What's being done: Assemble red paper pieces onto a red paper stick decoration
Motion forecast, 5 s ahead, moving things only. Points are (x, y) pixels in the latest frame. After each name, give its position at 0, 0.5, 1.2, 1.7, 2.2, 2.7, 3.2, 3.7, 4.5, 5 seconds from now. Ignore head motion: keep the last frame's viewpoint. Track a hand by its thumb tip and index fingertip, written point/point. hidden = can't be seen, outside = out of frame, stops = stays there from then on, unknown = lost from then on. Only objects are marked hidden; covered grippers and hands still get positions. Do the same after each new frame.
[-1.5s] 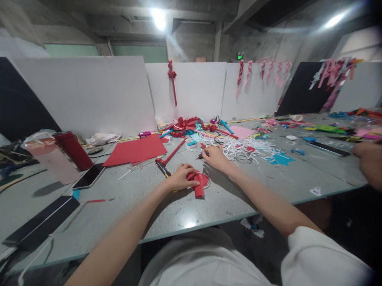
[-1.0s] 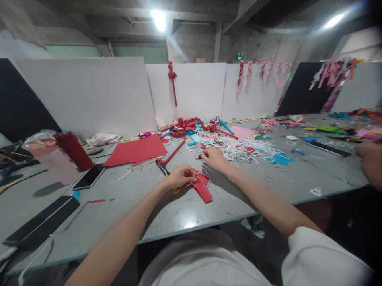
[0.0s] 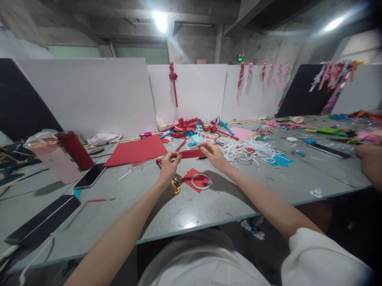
left hand: (182, 155)/(180, 157) (181, 154)/(180, 155) (186, 157)/(186, 157) (183, 157)/(182, 153) (183, 160)/(181, 158) (184, 162)/(181, 159) (184, 155)/(184, 158) (190, 161)/(188, 154) (187, 158)/(186, 157) (188, 159)/(185, 158)
right hand: (201, 148)/(198, 148) (196, 155)/(196, 154) (195, 157)/(194, 154) (200, 153)/(196, 150) (194, 169)/(189, 152) (194, 167)/(191, 151) (194, 160)/(193, 153) stops

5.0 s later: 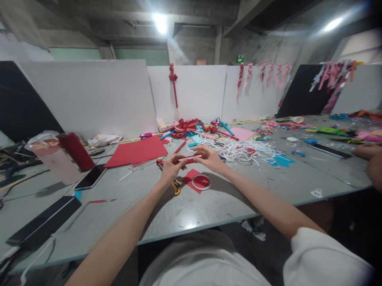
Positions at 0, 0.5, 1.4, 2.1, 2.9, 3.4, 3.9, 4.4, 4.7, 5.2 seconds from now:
curled red paper piece: (189, 160) (189, 160) (191, 165) (197, 160) (186, 158) (188, 156) (192, 156) (191, 156) (190, 154) (192, 157)
left hand: (188, 159)/(186, 158) (188, 160)/(186, 159) (187, 164)/(187, 165) (179, 156)/(177, 157) (186, 160)/(185, 165) (189, 159)/(189, 163) (194, 163)/(193, 167) (192, 160)/(192, 166) (184, 156)/(185, 161) (188, 162)/(189, 168)
right hand: (194, 159)/(194, 151) (195, 159)/(193, 151) (193, 164)/(192, 164) (199, 157)/(199, 159) (201, 150)/(202, 155) (190, 161)/(190, 159) (190, 160)/(197, 166) (200, 149)/(202, 157) (199, 150)/(202, 160) (195, 155)/(194, 148)

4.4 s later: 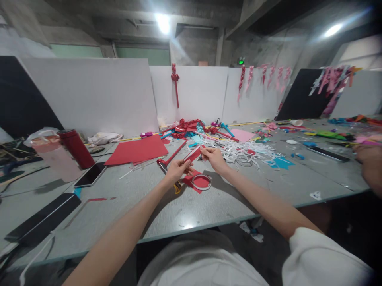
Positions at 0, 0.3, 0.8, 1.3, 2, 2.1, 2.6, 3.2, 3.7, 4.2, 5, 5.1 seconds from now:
curled red paper piece: (192, 156) (191, 154) (192, 157) (193, 161) (191, 162) (191, 162) (191, 164) (192, 165) (192, 165) (193, 165) (188, 159) (188, 159)
left hand: (193, 160)/(193, 166) (185, 155)/(186, 160) (189, 162)/(190, 168) (191, 162)/(192, 165) (190, 162)/(191, 164) (189, 163)/(191, 164) (189, 166)/(192, 168) (189, 167)/(192, 169) (190, 167)/(191, 169) (190, 167)/(191, 169) (183, 161)/(182, 164) (183, 162)/(182, 164)
right hand: (201, 149)/(203, 157) (200, 150)/(202, 160) (196, 155)/(195, 148) (193, 159)/(191, 160) (193, 160)/(190, 160) (192, 161)/(190, 161) (191, 164)/(190, 165) (191, 165)/(190, 166) (192, 166)/(190, 167) (192, 166)/(193, 168) (225, 144)/(224, 144) (230, 144)/(228, 143)

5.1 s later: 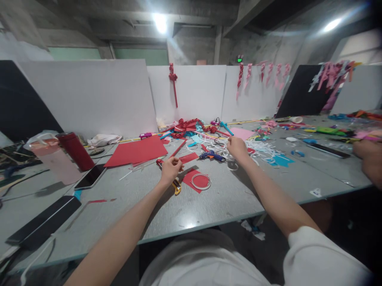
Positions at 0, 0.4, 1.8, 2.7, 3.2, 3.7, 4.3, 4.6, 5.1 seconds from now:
left hand: (182, 162)/(181, 164) (182, 164)/(183, 165) (192, 166)/(192, 168) (190, 167)/(189, 160) (190, 165)/(189, 161) (189, 164)/(188, 163) (188, 163)/(187, 157) (188, 162)/(188, 161) (188, 162)/(188, 162)
right hand: (229, 143)/(227, 141) (196, 159)/(194, 152) (189, 170)/(186, 161) (192, 168)/(189, 161) (191, 165)/(189, 163) stops

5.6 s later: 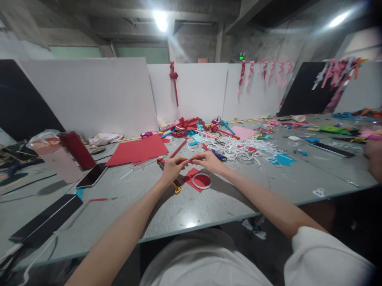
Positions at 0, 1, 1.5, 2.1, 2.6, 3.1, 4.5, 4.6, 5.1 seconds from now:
right hand: (192, 162)/(190, 162) (194, 160)/(195, 163) (196, 158)/(197, 161) (191, 166)/(191, 165) (191, 166)/(192, 167) stops

